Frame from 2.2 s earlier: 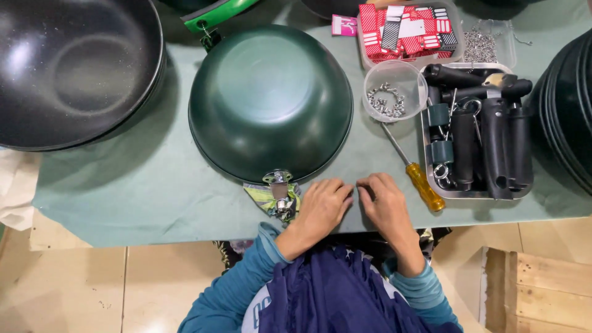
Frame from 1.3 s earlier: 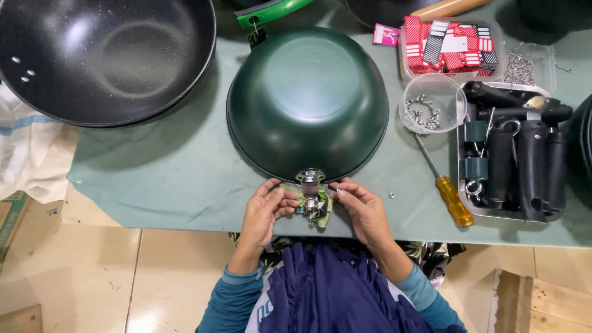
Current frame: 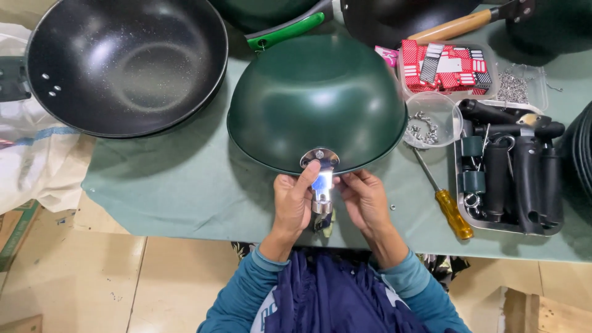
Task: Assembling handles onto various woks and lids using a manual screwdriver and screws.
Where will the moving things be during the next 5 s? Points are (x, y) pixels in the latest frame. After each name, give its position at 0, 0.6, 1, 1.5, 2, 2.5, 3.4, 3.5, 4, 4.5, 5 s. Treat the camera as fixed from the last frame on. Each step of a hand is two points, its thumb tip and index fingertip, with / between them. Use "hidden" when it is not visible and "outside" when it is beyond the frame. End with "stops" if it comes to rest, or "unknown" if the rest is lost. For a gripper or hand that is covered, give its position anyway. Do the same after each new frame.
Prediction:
small metal nut: (392, 207) (392, 207) (392, 207) (392, 207) (392, 207) (392, 207) (392, 207) (392, 207) (391, 203) (381, 181) (341, 168)
left hand: (320, 167)/(320, 158) (316, 169)/(314, 158) (325, 171)/(325, 159) (320, 170)/(320, 161) (325, 171)/(324, 160) (326, 170)/(326, 159) (325, 171)/(329, 164) (320, 173)/(324, 167) (319, 175)/(322, 167) (328, 171)/(331, 165) (325, 167)/(328, 159)
right hand: (342, 172)/(346, 166) (326, 166)/(333, 141) (328, 167)/(333, 143) (327, 165)/(329, 143) (336, 172)/(337, 148) (341, 187)/(339, 161) (401, 194)/(398, 181) (401, 204)/(399, 191) (392, 206)/(393, 202) (380, 183)/(384, 177) (342, 167)/(342, 162)

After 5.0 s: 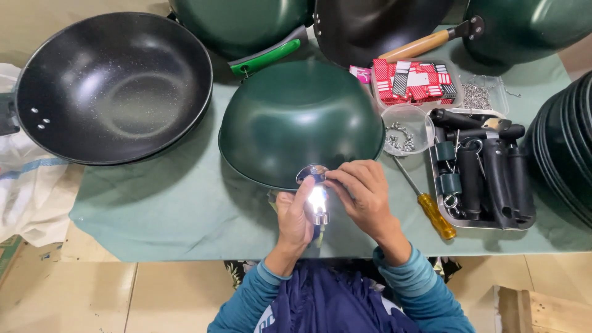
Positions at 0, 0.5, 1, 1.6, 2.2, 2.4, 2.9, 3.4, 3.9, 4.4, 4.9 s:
green wok with metal handle bracket: (302, 126) (301, 126) (300, 126) (300, 126) (300, 127) (300, 127) (302, 126) (301, 127) (300, 130) (299, 133) (298, 138)
small metal nut: (326, 177) (325, 178) (326, 179) (325, 177) (325, 179) (325, 179) (326, 178) (329, 180) (325, 182) (321, 187) (318, 196)
left hand: (312, 178)/(314, 171) (312, 180)/(313, 171) (313, 180)/(314, 172) (313, 181)/(313, 172) (315, 179)/(315, 170) (314, 180)/(314, 171) (314, 190)/(314, 182) (317, 182)/(317, 172) (313, 187)/(312, 175) (311, 191)/(309, 180) (309, 211)/(304, 200)
right hand: (327, 176)/(327, 171) (322, 177)/(331, 173) (325, 181)/(334, 178) (359, 182)/(328, 174) (337, 178)/(326, 176) (331, 178)/(328, 178) (329, 179)/(332, 180) (332, 181)/(333, 181) (326, 185)/(330, 186) (325, 192)/(326, 188) (320, 200)/(322, 197)

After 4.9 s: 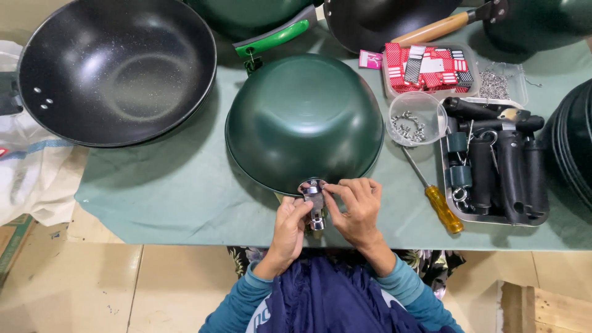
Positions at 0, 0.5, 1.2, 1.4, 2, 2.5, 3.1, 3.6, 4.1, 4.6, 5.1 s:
small metal screw: hidden hidden hidden (379, 208) (389, 194) hidden hidden hidden hidden hidden hidden
small silver screw: hidden hidden hidden hidden hidden hidden hidden hidden (381, 138) (358, 166) (355, 198)
left hand: (312, 200)/(308, 188) (313, 219)/(303, 190) (359, 214)/(369, 206) (373, 210)/(385, 206) (385, 197)/(392, 194) (403, 120)/(414, 117) (411, 109)/(409, 118) (402, 107)/(404, 116) (380, 148)/(377, 144) (307, 170)/(305, 171) (275, 193)/(281, 199)
right hand: (324, 189)/(326, 186) (320, 193)/(322, 191) (368, 200)/(371, 195) (378, 211)/(382, 203) (387, 200)/(393, 199) (431, 126)/(437, 123) (418, 124)/(422, 127) (430, 106)/(434, 107) (386, 137)/(382, 132) (362, 163)/(357, 158) (360, 197)/(353, 191)

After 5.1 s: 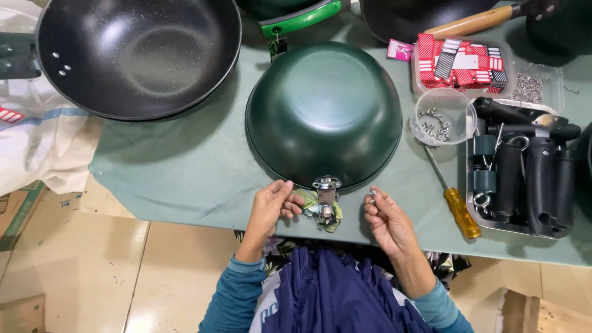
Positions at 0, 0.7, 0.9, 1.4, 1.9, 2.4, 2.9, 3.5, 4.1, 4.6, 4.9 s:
green wok with metal handle bracket: (323, 116) (329, 102) stops
left hand: (291, 183)/(296, 189) (331, 173)/(308, 160) (331, 169)/(307, 156) (328, 165)/(303, 150) (326, 165)/(301, 151) (323, 165)/(298, 153) (334, 164)/(306, 146) (334, 163)/(306, 148) (333, 165)/(307, 154) stops
right hand: (377, 195)/(371, 188) (361, 183)/(360, 180) (340, 172)/(337, 162) (331, 167)/(327, 154) (327, 173)/(324, 159) (328, 180)/(328, 161) (367, 186)/(367, 176) (382, 177)/(379, 167) (341, 166)/(330, 158) (338, 166)/(326, 169) (339, 166)/(334, 165)

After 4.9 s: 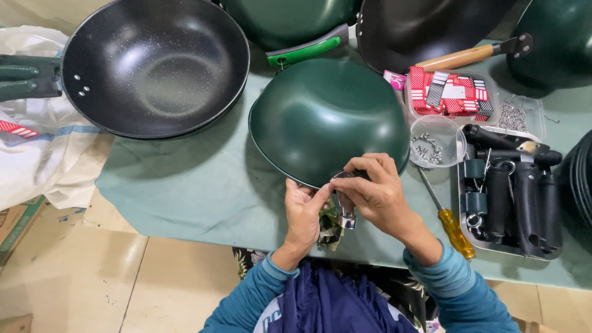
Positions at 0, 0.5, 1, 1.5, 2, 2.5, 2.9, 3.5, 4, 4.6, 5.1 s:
green wok with metal handle bracket: (329, 124) (329, 125) (328, 125) (328, 125) (327, 125) (328, 126) (329, 126) (329, 128) (327, 131) (326, 138) (333, 150)
left hand: (332, 182)/(309, 170) (332, 184)/(310, 172) (330, 183)/(307, 172) (329, 184)/(308, 174) (329, 185)/(307, 176) (330, 184)/(308, 176) (330, 184)/(308, 175) (330, 188)/(308, 178) (322, 190)/(302, 182) (307, 204)/(290, 189) (280, 208)/(290, 172)
right hand: (341, 181)/(336, 181) (337, 188)/(336, 176) (345, 183)/(333, 177) (367, 179)/(351, 197) (369, 180)/(348, 197) (366, 181)/(347, 199) (364, 178)/(339, 188) (335, 184)/(335, 187) (372, 192)/(373, 183) (373, 193)/(372, 202) (376, 207)/(378, 220)

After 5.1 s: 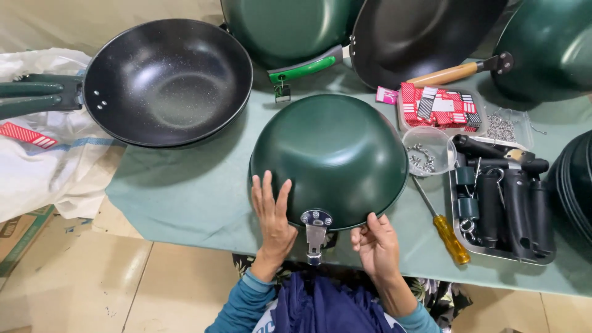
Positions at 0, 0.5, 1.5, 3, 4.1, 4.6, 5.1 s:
green patterned cloth: (327, 239) (327, 239) (327, 239) (327, 239) (462, 220) (441, 213) (432, 208)
left hand: (279, 217)/(288, 181) (283, 195)/(280, 172) (234, 193)/(234, 170) (261, 170)/(257, 169) (451, 256)/(464, 216) (437, 250)/(445, 220) (439, 252)/(442, 223)
right hand: (372, 216)/(374, 229) (377, 194)/(383, 176) (429, 161)/(424, 166) (398, 132)/(401, 122) (469, 242)/(466, 219) (456, 251)/(454, 241) (447, 260)/(455, 256)

